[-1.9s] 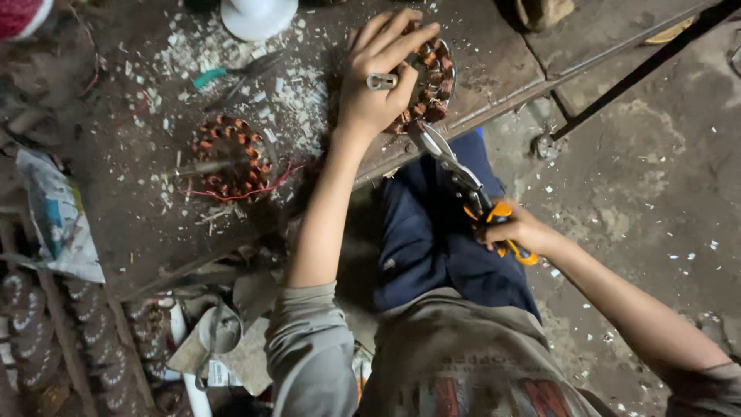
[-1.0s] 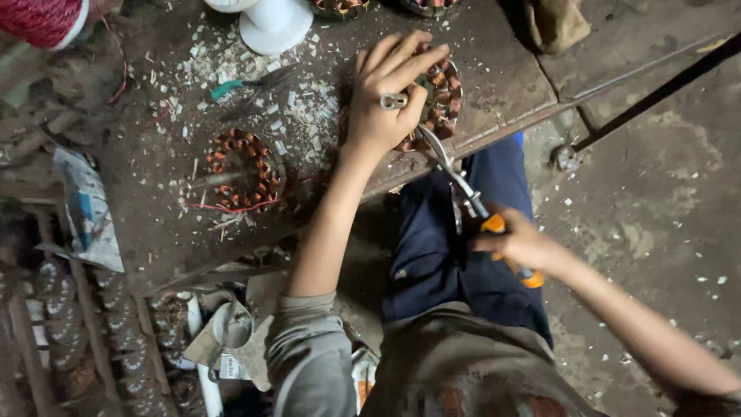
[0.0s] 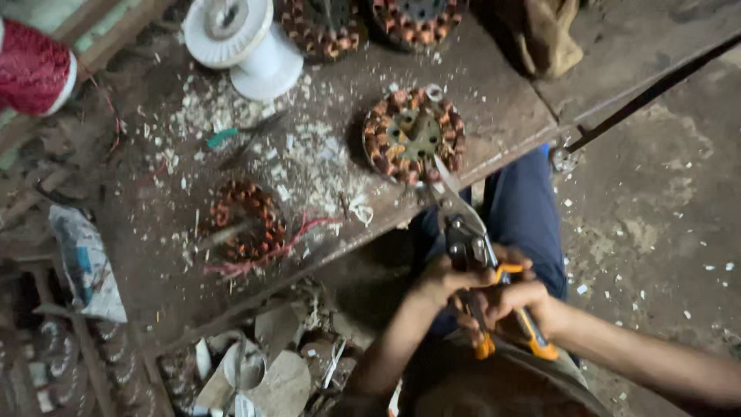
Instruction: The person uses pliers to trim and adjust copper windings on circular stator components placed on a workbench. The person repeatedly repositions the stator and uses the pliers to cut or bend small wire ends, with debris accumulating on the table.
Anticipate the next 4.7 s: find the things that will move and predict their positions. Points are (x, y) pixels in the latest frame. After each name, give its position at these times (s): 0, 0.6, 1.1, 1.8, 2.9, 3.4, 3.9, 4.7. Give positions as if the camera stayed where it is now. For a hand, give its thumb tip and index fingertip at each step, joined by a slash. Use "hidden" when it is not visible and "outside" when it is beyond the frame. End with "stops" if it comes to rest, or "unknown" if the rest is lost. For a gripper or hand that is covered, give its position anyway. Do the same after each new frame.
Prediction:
orange-handled metal snips: (472, 253) (471, 247) (472, 257) (465, 254) (454, 255) (445, 251) (476, 249) (498, 213)
copper-wound stator with shaft: (413, 136) (413, 136) (413, 136) (413, 136) (408, 128) (409, 137) (396, 113) (408, 105)
left hand: (481, 275)/(496, 262) (469, 278)/(492, 276) (474, 269)/(494, 276) (475, 271)/(487, 262) (402, 100)/(416, 82) (401, 109)/(419, 88) (377, 149)/(339, 117) (528, 234)/(507, 225)
right hand: (493, 295)/(457, 290) (488, 323)/(460, 290) (468, 309)/(465, 307) (463, 317)/(460, 324) (492, 336)/(441, 306) (452, 312)/(440, 294) (480, 312)/(468, 252) (492, 285)/(494, 256)

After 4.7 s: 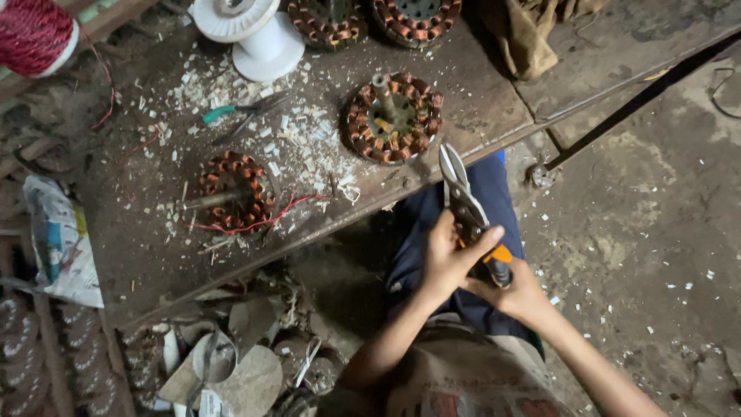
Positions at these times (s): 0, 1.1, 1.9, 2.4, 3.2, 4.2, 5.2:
orange-handled metal snips: (472, 220) (468, 235) (468, 232) (469, 229) (466, 243) (455, 248) (452, 248)
copper-wound stator with shaft: (393, 117) (393, 121) (392, 125) (395, 124) (397, 126) (397, 126) (408, 122)
left hand: (498, 236)/(480, 229) (402, 98)/(389, 95) (391, 109)/(381, 91) (399, 113)/(387, 93) (496, 279)/(506, 268) (460, 287)/(464, 296) (409, 130)/(397, 126)
right hand: (466, 289)/(469, 262) (475, 284)/(483, 281) (484, 282)/(488, 283) (483, 281)/(492, 283) (475, 303)/(478, 262) (479, 279)/(465, 288) (476, 277)/(462, 305)

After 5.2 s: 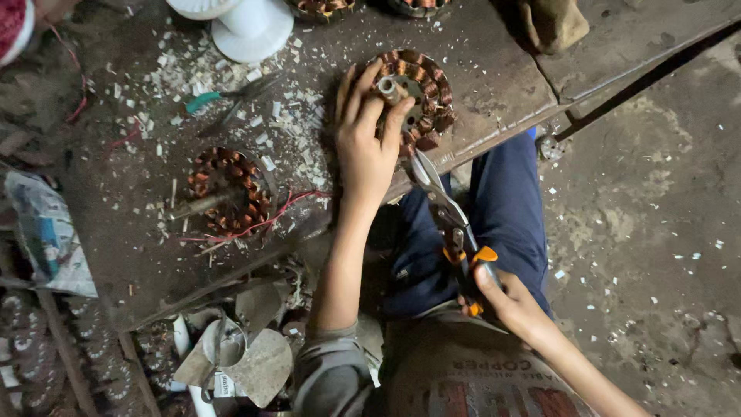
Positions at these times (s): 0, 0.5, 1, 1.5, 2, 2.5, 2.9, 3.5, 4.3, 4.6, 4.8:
orange-handled metal snips: (455, 234) (453, 232) (450, 247) (443, 227) (453, 227) (461, 230) (459, 218) (467, 230) (469, 214) (461, 215) (459, 206)
copper-wound stator with shaft: (405, 100) (406, 90) (424, 64) (424, 64) (408, 89) (399, 88) (397, 91) (407, 76) (407, 76) (401, 77) (400, 76)
left hand: (407, 104)/(392, 99) (409, 100)/(395, 85) (428, 239)/(417, 219) (474, 240)/(477, 251) (420, 110)/(352, 69) (403, 66)/(393, 78) (406, 70)/(397, 83) (416, 209)/(406, 216) (480, 250)/(468, 233) (429, 79)/(381, 25) (414, 56)/(404, 51)
right hand: (481, 267)/(465, 294) (482, 260)/(461, 302) (485, 267)/(449, 297) (479, 254)/(451, 282) (487, 258)/(456, 297) (499, 263)/(472, 301) (494, 247)/(475, 281) (506, 245)/(465, 286) (500, 250)/(460, 270) (494, 250)/(469, 286) (491, 240)/(467, 276)

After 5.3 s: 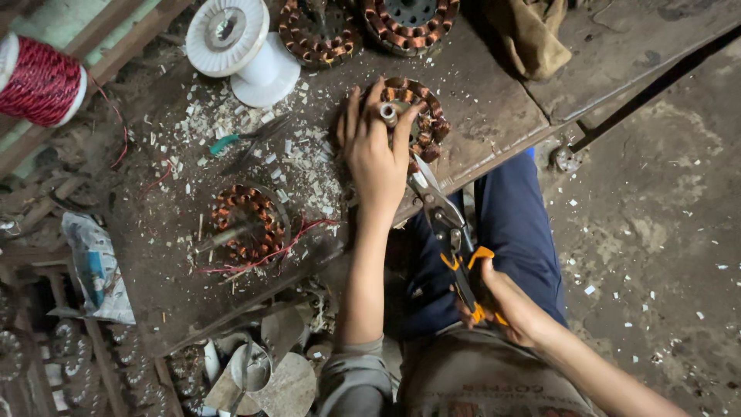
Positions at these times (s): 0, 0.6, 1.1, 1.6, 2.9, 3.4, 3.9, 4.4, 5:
orange-handled metal snips: (454, 239) (458, 244) (455, 238) (451, 241) (463, 238) (480, 229) (475, 229) (476, 225) (469, 224)
copper-wound stator with shaft: (398, 124) (396, 120) (396, 120) (396, 120) (395, 113) (408, 110) (395, 124) (392, 108) (392, 108)
left hand: (409, 116)/(394, 105) (462, 262)/(467, 254) (475, 256)/(481, 251) (472, 262)/(475, 256) (397, 93)/(393, 58) (412, 96)/(401, 60) (410, 149)/(378, 119) (498, 254)/(512, 239) (493, 250)/(504, 248)
right hand: (490, 261)/(458, 293) (497, 261)/(459, 297) (494, 260)/(464, 295) (478, 273)/(459, 298) (461, 297)/(467, 298) (486, 296)/(488, 292) (484, 299)/(475, 289) (491, 298)/(485, 285) (471, 280)/(480, 255)

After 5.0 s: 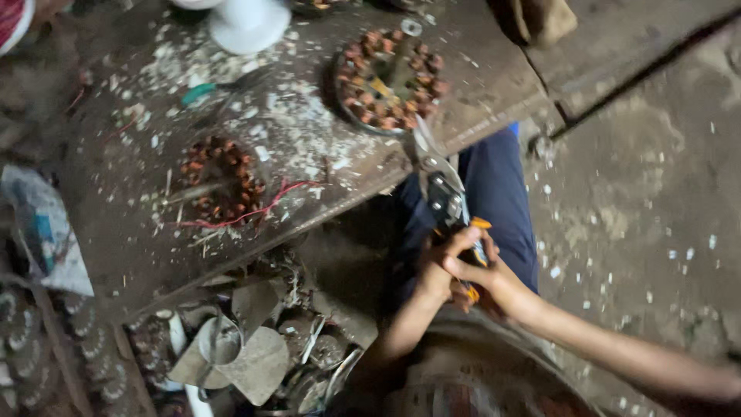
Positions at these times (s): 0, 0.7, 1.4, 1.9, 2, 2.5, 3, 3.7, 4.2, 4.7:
orange-handled metal snips: (452, 208) (449, 212) (438, 219) (433, 211) (431, 210) (431, 204) (432, 209) (406, 200) (432, 205) (441, 214)
left hand: (474, 234)/(484, 234) (473, 231)/(476, 232) (444, 245)/(467, 249) (432, 237)/(458, 245) (429, 238)/(456, 243) (449, 224)/(457, 226) (435, 229)/(457, 233) (406, 204)/(411, 204) (427, 192)/(418, 182) (389, 60)/(391, 54)
right hand: (450, 263)/(460, 242) (460, 261)/(455, 254) (444, 265)/(445, 244) (438, 261)/(433, 256) (435, 259)/(434, 256) (445, 244)/(448, 229) (450, 235)/(432, 254) (428, 216)/(405, 225) (430, 264)/(439, 262) (442, 266)/(446, 273)

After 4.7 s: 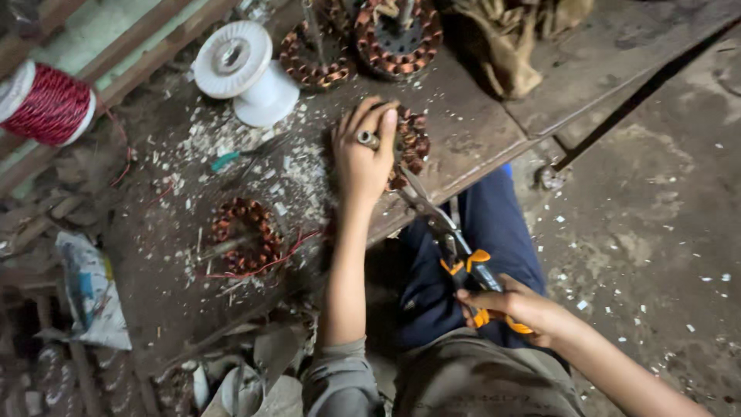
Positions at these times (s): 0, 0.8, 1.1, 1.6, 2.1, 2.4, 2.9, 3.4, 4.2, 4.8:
orange-handled metal snips: (456, 246) (444, 262) (445, 275) (441, 271) (453, 263) (465, 249) (479, 257) (460, 243) (486, 230) (479, 228)
copper-wound stator with shaft: (386, 144) (391, 152) (391, 152) (387, 147) (391, 151) (393, 141) (399, 153) (410, 152) (407, 156) (412, 151)
left hand: (390, 119)/(392, 111) (394, 121)/(397, 113) (391, 120)/(392, 111) (393, 115)/(385, 107) (403, 120)/(388, 110) (401, 123)/(388, 105) (401, 132)/(397, 109) (399, 137)/(413, 112) (416, 145)/(410, 117) (415, 135)/(415, 119)
right hand: (463, 298)/(468, 303) (480, 344)/(451, 326) (463, 357)/(440, 327) (459, 341)/(443, 323) (470, 328)/(458, 312) (482, 305)/(482, 287) (494, 304)/(491, 260) (468, 287)/(475, 248) (509, 265)/(499, 218) (499, 261)/(506, 226)

